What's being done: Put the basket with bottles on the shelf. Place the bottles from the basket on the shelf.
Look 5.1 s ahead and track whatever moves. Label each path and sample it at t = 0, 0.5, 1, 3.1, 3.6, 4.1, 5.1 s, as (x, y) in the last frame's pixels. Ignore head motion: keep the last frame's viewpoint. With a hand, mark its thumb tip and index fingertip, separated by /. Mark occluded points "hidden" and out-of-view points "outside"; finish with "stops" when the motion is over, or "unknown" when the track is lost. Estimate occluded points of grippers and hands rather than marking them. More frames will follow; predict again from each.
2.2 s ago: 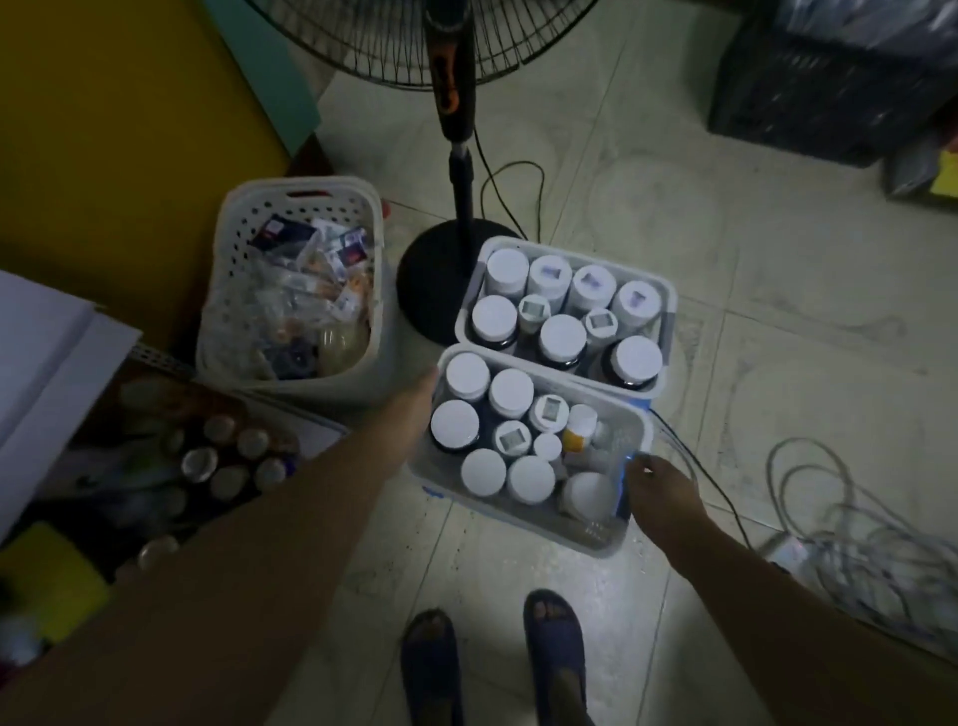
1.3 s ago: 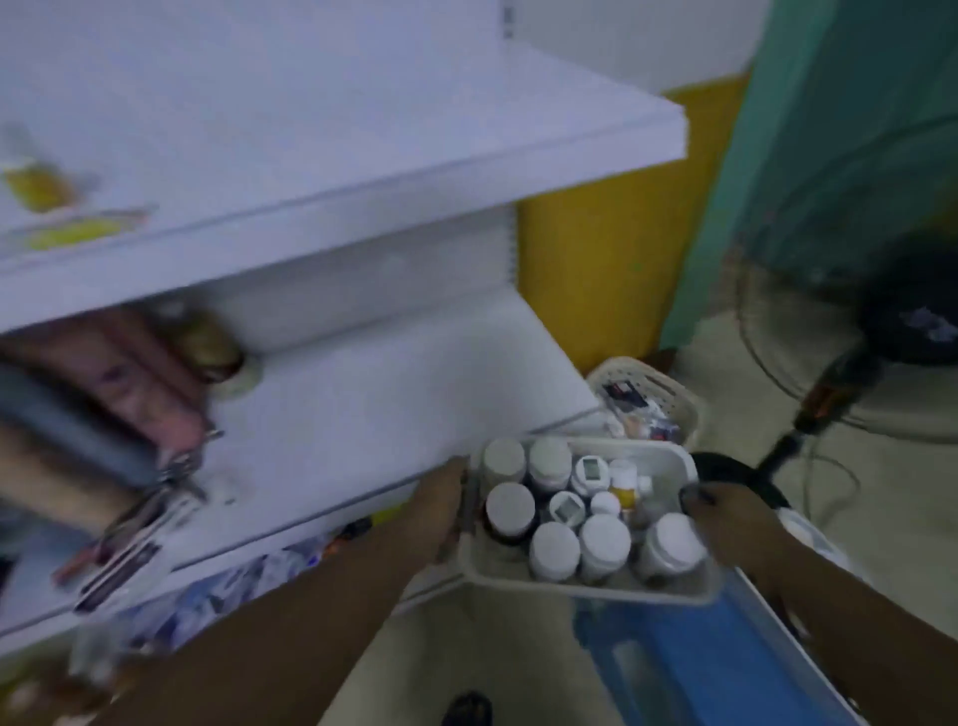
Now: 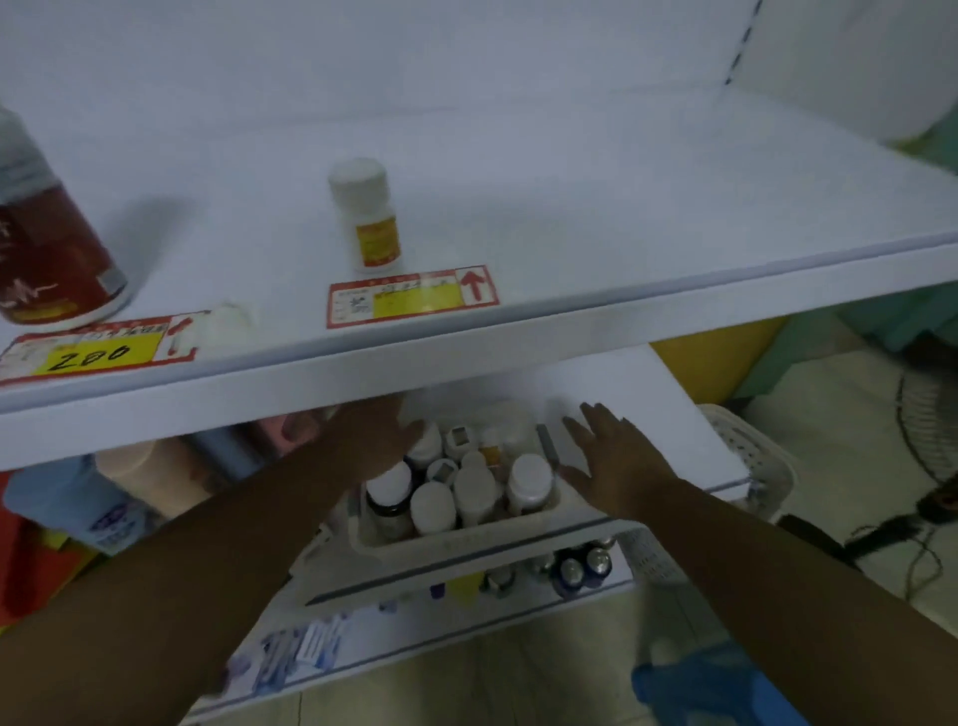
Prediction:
white plastic basket with grey handles: outside outside outside (653, 438) (633, 435) stops
dark bottle with pink label: outside outside outside (681, 452) (675, 438) (669, 423) (734, 637)
dark bottle with pink label: outside outside outside (748, 442) (719, 431) (725, 423) (808, 565)
dark bottle with pink label: (912, 668) (912, 668) (912, 668) (614, 463) (611, 461) (608, 459) hidden
small white bottle with orange and green label: outside outside outside (694, 426) (673, 414) (673, 414) hidden
small white bottle with orange and green label: (940, 694) (940, 694) (940, 694) (633, 438) hidden hidden hidden
white bottle with grey print: outside outside outside (706, 393) (686, 387) (686, 387) hidden
white bottle with grey print: outside outside outside (628, 400) (611, 398) hidden hidden
white bottle with grey print: outside outside outside (669, 395) (656, 386) (656, 386) hidden
left hand: (425, 407)/(400, 391) (932, 517)/(929, 454) outside (617, 405)/(626, 416) unknown
right hand: (557, 456)/(568, 404) outside outside (700, 404)/(719, 413) (695, 399)/(711, 382) (712, 431)/(718, 404) (759, 480)/(717, 465)

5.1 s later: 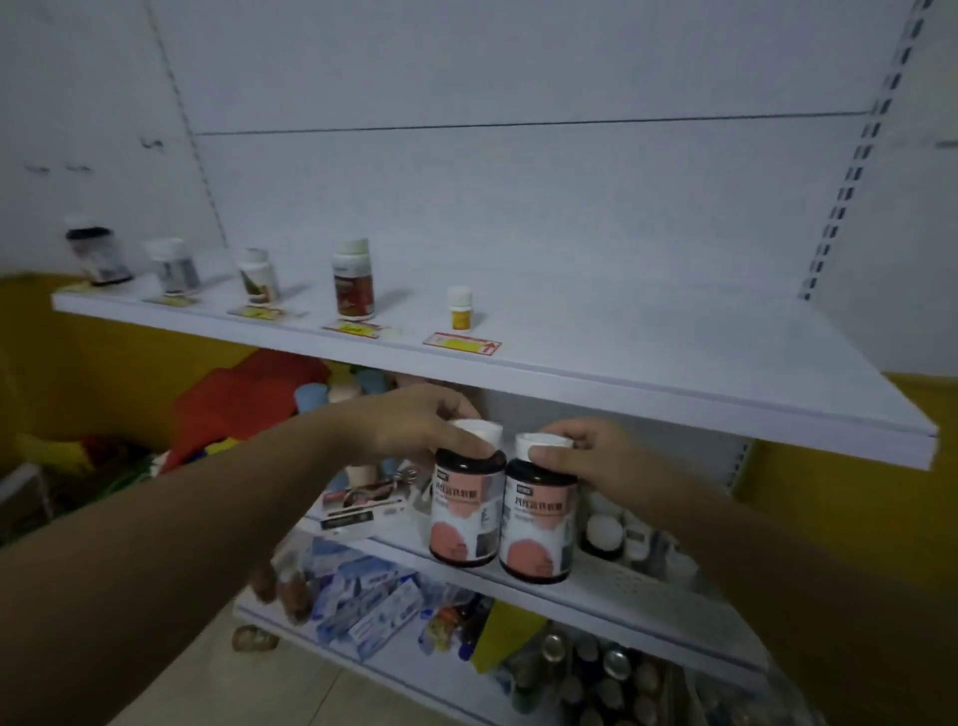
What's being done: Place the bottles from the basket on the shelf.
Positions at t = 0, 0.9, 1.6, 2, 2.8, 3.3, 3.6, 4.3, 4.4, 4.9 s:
dark bottle with pink label: (467, 495) (36, 335) outside outside (87, 220) stops
dark bottle with pink label: (539, 509) (101, 338) outside (65, 223) (81, 249) stops
left hand: (488, 449)/(483, 436) (47, 288)/(61, 278) outside outside (101, 221)/(103, 215) (108, 165)/(136, 138) (144, 185)/(191, 148) (416, 498)/(475, 446) (458, 489)/(505, 440) (560, 518)/(586, 498)
right hand: (524, 448)/(524, 448) (58, 286)/(100, 294) outside/(3, 166) (37, 190)/(74, 197) (64, 224)/(82, 211) (130, 183)/(160, 148) (152, 239)/(190, 187) (407, 581)/(485, 545) (458, 581)/(528, 546) (585, 541)/(622, 525)

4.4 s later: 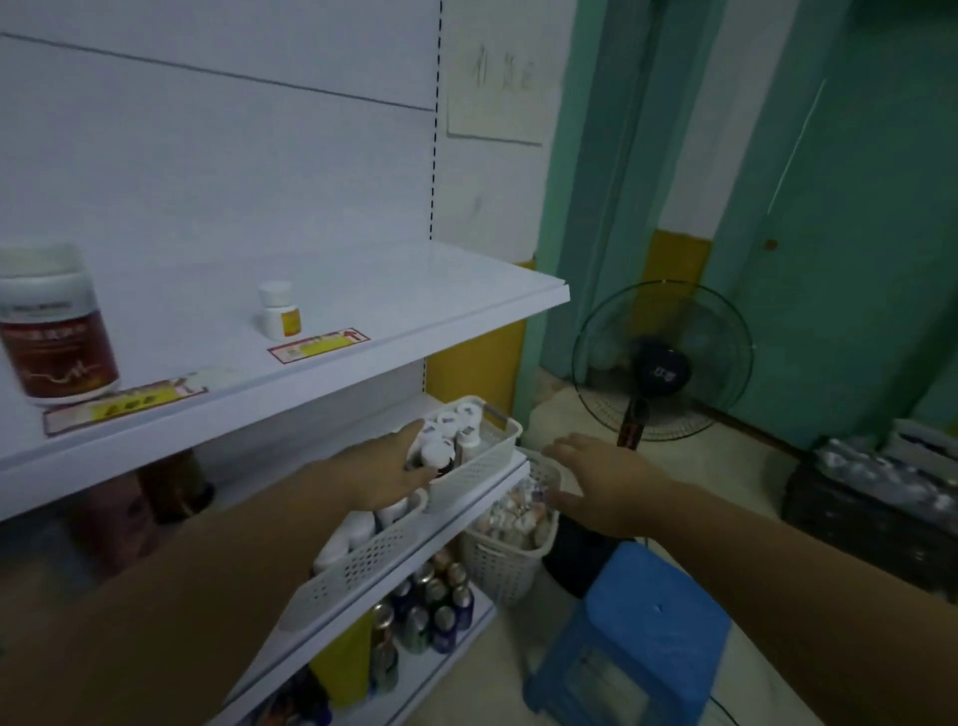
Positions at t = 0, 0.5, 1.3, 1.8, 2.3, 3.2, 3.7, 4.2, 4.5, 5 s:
dark bottle with pink label: (437, 457) (437, 457) (434, 451) (449, 449) (385, 478) outside hidden hidden hidden hidden
small white bottle with orange and green label: (469, 443) (469, 443) (471, 432) (468, 426) (437, 437) outside outside outside stops
left hand: (440, 464)/(421, 410) (438, 459)/(432, 437) (452, 448)/(431, 440) (451, 415)/(431, 416) (377, 393)/(352, 403) outside unknown
right hand: (537, 490)/(536, 438) (484, 447)/(483, 425) (462, 430)/(461, 430) (453, 394)/(442, 403) (409, 406)/(359, 419) outside outside unknown

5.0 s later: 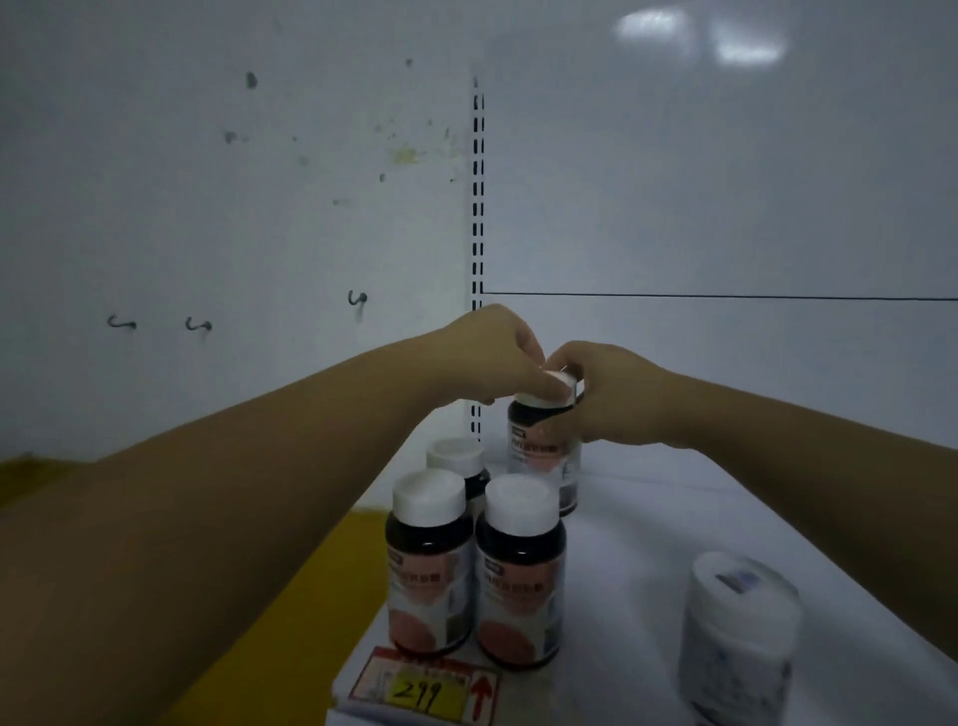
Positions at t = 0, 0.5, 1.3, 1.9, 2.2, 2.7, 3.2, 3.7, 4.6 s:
dark bottle with pink label: (543, 445) (516, 472) hidden hidden hidden hidden hidden hidden hidden
left hand: (572, 390)/(548, 376) (552, 469)/(536, 442) outside unknown
right hand: (526, 431)/(536, 380) (556, 485)/(530, 454) outside unknown

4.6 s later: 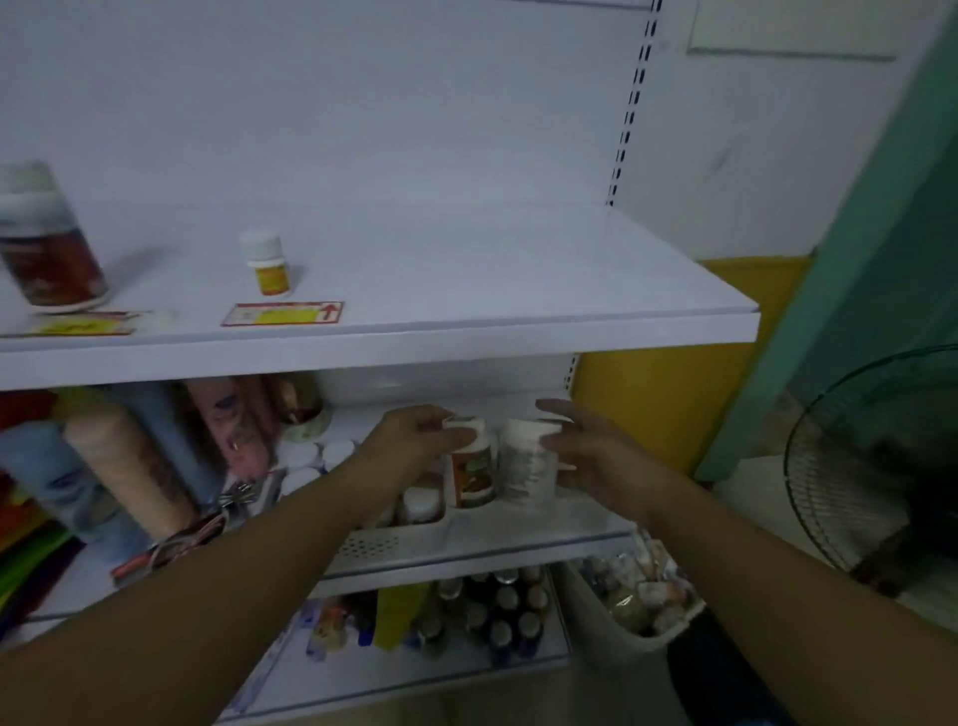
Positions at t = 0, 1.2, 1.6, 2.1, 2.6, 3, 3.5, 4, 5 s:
small white bottle with orange and green label: (472, 463) outside outside outside outside stops
white bottle with grey print: (528, 461) outside outside outside outside outside outside stops
left hand: (470, 426)/(470, 426) outside outside outside outside outside outside outside (442, 482)/(455, 459)
right hand: (535, 438)/(528, 404) outside outside outside outside outside outside outside (517, 540)/(535, 493)

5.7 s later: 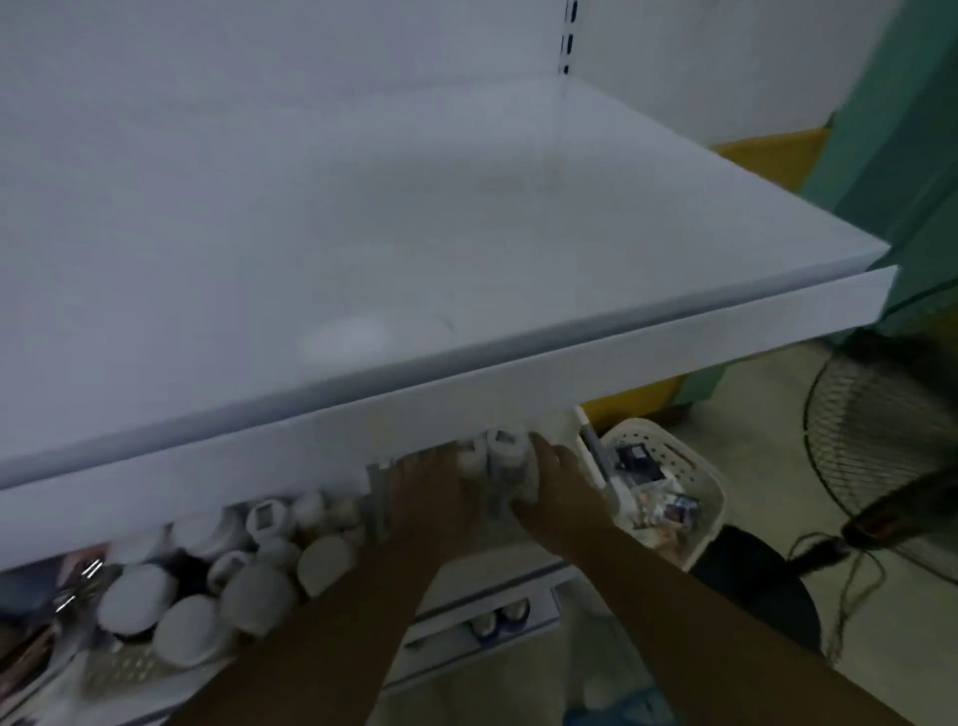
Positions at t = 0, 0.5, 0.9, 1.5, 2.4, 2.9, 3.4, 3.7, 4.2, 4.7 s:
white bottle with grey print: (467, 461) (473, 448) (371, 618) hidden hidden hidden hidden hidden hidden hidden
white bottle with grey print: (509, 457) (510, 437) (454, 560) hidden hidden hidden outside outside outside hidden
left hand: (479, 476)/(459, 437) (482, 449)/(473, 453) (334, 558)/(368, 531) unknown
right hand: (505, 493)/(529, 431) (493, 450)/(508, 418) (446, 527)/(420, 539) unknown

